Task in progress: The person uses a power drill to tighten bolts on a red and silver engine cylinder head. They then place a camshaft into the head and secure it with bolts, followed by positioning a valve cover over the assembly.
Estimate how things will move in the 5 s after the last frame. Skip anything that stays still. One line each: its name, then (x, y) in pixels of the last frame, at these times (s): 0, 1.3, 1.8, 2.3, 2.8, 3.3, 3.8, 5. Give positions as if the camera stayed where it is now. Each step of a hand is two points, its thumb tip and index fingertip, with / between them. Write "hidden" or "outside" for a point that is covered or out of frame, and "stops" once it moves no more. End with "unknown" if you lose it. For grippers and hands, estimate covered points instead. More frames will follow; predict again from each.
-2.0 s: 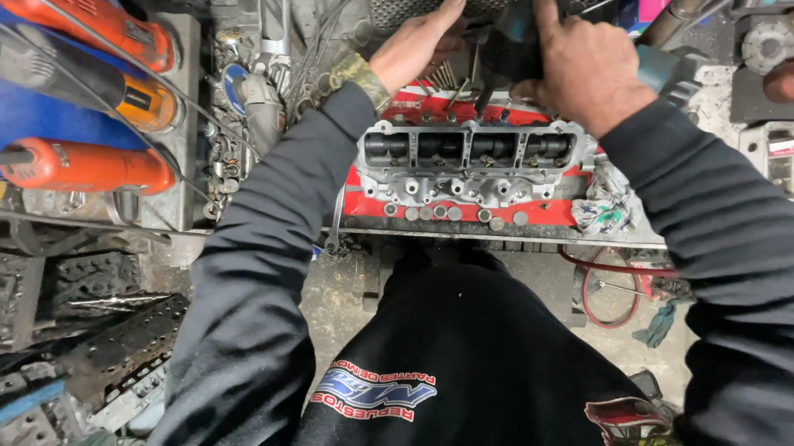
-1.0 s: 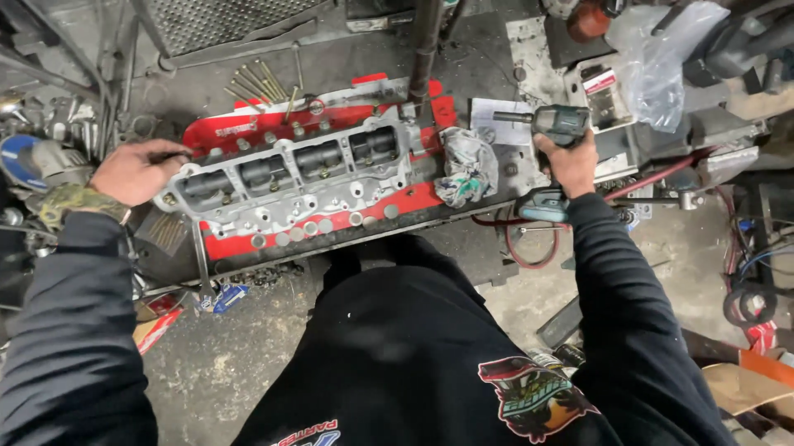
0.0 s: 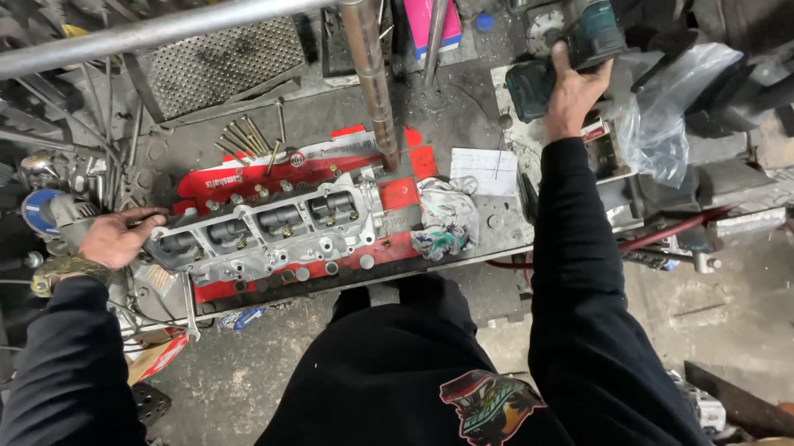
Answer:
teal cordless impact driver: (578, 43) (534, 72) stops
bunch of long steel bolts: hidden hidden (119, 216) (147, 211) (141, 193) (199, 211) (171, 209) (198, 193)
left hand: (156, 222)/(158, 216) (151, 219)/(153, 221) (84, 190)/(111, 192) (150, 213)/(153, 211) (140, 209)/(149, 197) (200, 223)/(211, 219) (176, 213)/(177, 202) (201, 198)/(200, 194)
right hand: (559, 48)/(581, 36) (323, 169)/(335, 154) (324, 179)/(343, 164) (313, 183)/(328, 170) (279, 154)/(289, 160) (258, 193)/(278, 179) (251, 185)/(250, 181) (226, 200)/(212, 186)

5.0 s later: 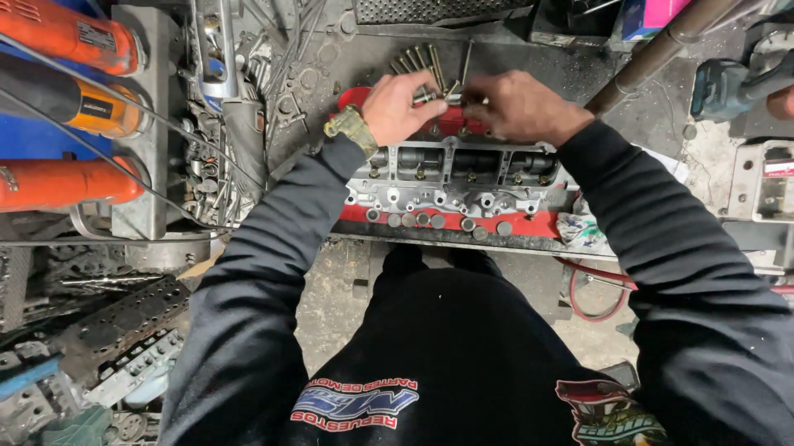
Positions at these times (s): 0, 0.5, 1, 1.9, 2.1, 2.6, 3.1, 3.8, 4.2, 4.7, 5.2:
crumpled white and green rag: (581, 227) (581, 227) (581, 227) outside outside outside (784, 224) (784, 224) (784, 224) (784, 224) hidden
bunch of long steel bolts: (428, 97) (495, 121) (586, 184) (632, 194) (617, 176) (642, 175) (624, 186) stops
short metal bolt: hidden hidden hidden hidden hidden hidden hidden (641, 214) (639, 192) (624, 185) hidden
left hand: (438, 103)/(436, 99) (477, 73)/(494, 76) (567, 131)/(578, 148) (633, 197)/(614, 191) (610, 181)/(596, 162) (623, 186)/(609, 163) (608, 243)/(611, 214) (345, 171)/(343, 154) (349, 152)/(350, 137) (354, 150)/(351, 137) (346, 160)/(350, 149)
right hand: (475, 114)/(463, 95) (529, 62)/(515, 79) (598, 114)/(599, 125) outside outside outside (739, 246)/(773, 235) (633, 219)/(647, 218) (628, 200)/(637, 202) (610, 190)/(616, 193) (638, 138)/(624, 126)

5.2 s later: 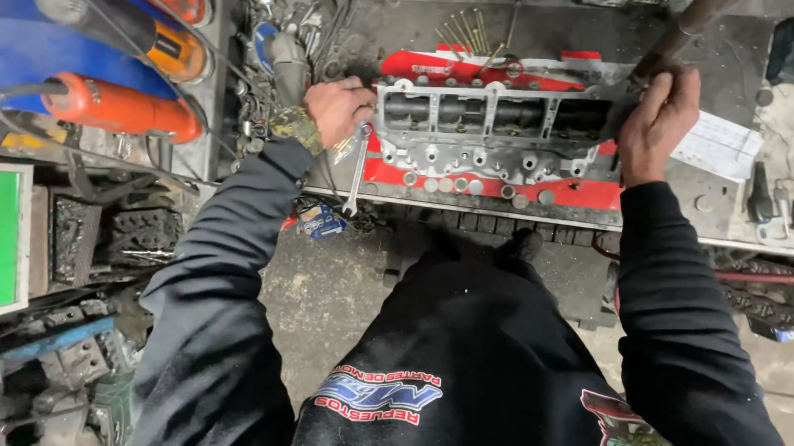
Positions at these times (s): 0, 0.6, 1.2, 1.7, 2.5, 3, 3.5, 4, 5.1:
left hand: (366, 111)/(371, 101) (368, 111)/(371, 100) (365, 108)/(359, 97) (367, 105)/(367, 99) (376, 115)/(365, 92) (371, 113)/(371, 99) (374, 110)/(362, 102) (385, 111)/(359, 102) (370, 114)/(368, 90)
right hand: (665, 77)/(650, 67) (614, 65)/(612, 86) (610, 58)/(609, 94) (614, 61)/(615, 97) stops

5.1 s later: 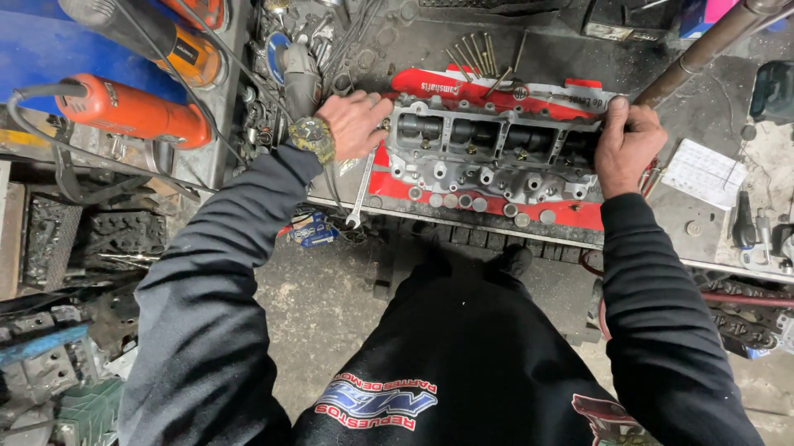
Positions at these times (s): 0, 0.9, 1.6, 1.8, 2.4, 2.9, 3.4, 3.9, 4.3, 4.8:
short metal bolt: (385, 123) (381, 112) (362, 110) (384, 127) (540, 179) (657, 208) hidden hidden hidden hidden
left hand: (380, 130)/(380, 108) (377, 117)/(375, 113) (348, 114)/(350, 101) (370, 136)/(386, 125) (520, 168)/(517, 168) (560, 179)/(560, 170) (405, 144)/(404, 138) (415, 141)/(399, 135) (411, 139)/(402, 137) (414, 143)/(409, 135)
right hand: (617, 100)/(614, 128) (615, 103)/(614, 128) (613, 103)/(617, 130) (611, 97)/(613, 122) (558, 187)/(563, 183) (650, 207)/(650, 213) (624, 172)/(638, 185) (473, 142)/(471, 148) (476, 145)/(466, 147) (461, 146)/(453, 144)

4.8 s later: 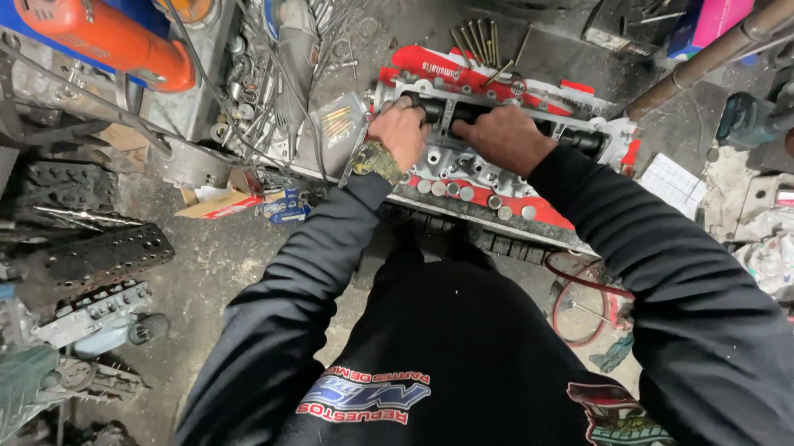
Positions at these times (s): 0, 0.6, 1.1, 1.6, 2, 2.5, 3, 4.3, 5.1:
small brass-coloured bolt: hidden hidden (474, 138) (479, 136) (479, 140) (479, 144) (467, 168) hidden hidden
left hand: (427, 126)/(423, 117) (426, 131)/(423, 126) (427, 131)/(423, 125) (432, 127)/(424, 125) (436, 135)/(427, 121) (463, 153)/(467, 143) (446, 170)/(445, 155) (415, 157)/(418, 154) (417, 165)/(419, 164)
right hand: (476, 133)/(466, 131) (471, 136)/(476, 138) (480, 138)/(479, 135) (485, 146)/(486, 134) (485, 146)/(483, 136) (485, 147)/(486, 137) (480, 166)/(467, 161) (429, 127)/(426, 128) (430, 122)/(435, 125)

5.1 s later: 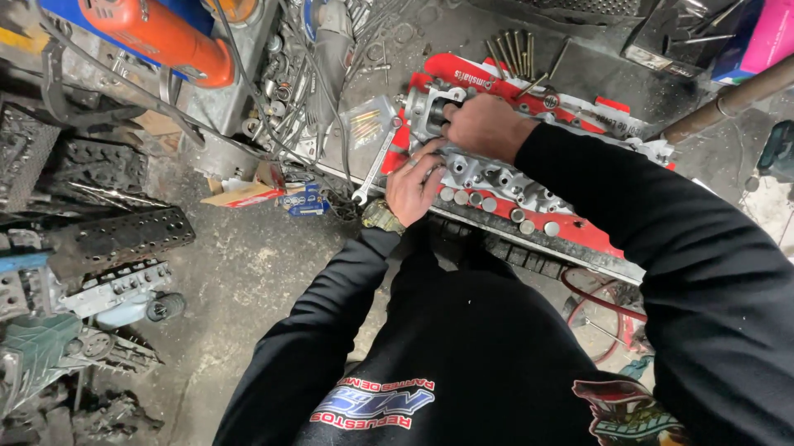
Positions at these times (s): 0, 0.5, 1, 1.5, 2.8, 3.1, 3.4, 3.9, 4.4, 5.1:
small brass-coloured bolt: hidden hidden hidden (459, 140) (674, 256) (674, 255) (659, 246) stops
left hand: (443, 168)/(445, 168) (443, 159)/(445, 158) (442, 141)/(437, 140) (440, 124)/(443, 124) (681, 259)/(675, 251) (632, 259)/(632, 249) (565, 226)/(570, 221) (533, 189)/(550, 120) (525, 183)/(550, 122) (540, 191)/(550, 167)
right hand: (459, 126)/(464, 129) (471, 142)/(465, 132) (470, 143)/(471, 139) (477, 151)/(470, 146) (656, 258)/(650, 253) (671, 255)/(673, 262) (651, 253)/(667, 257) (585, 186)/(594, 188) (556, 181)/(572, 177) (571, 185)/(581, 183)

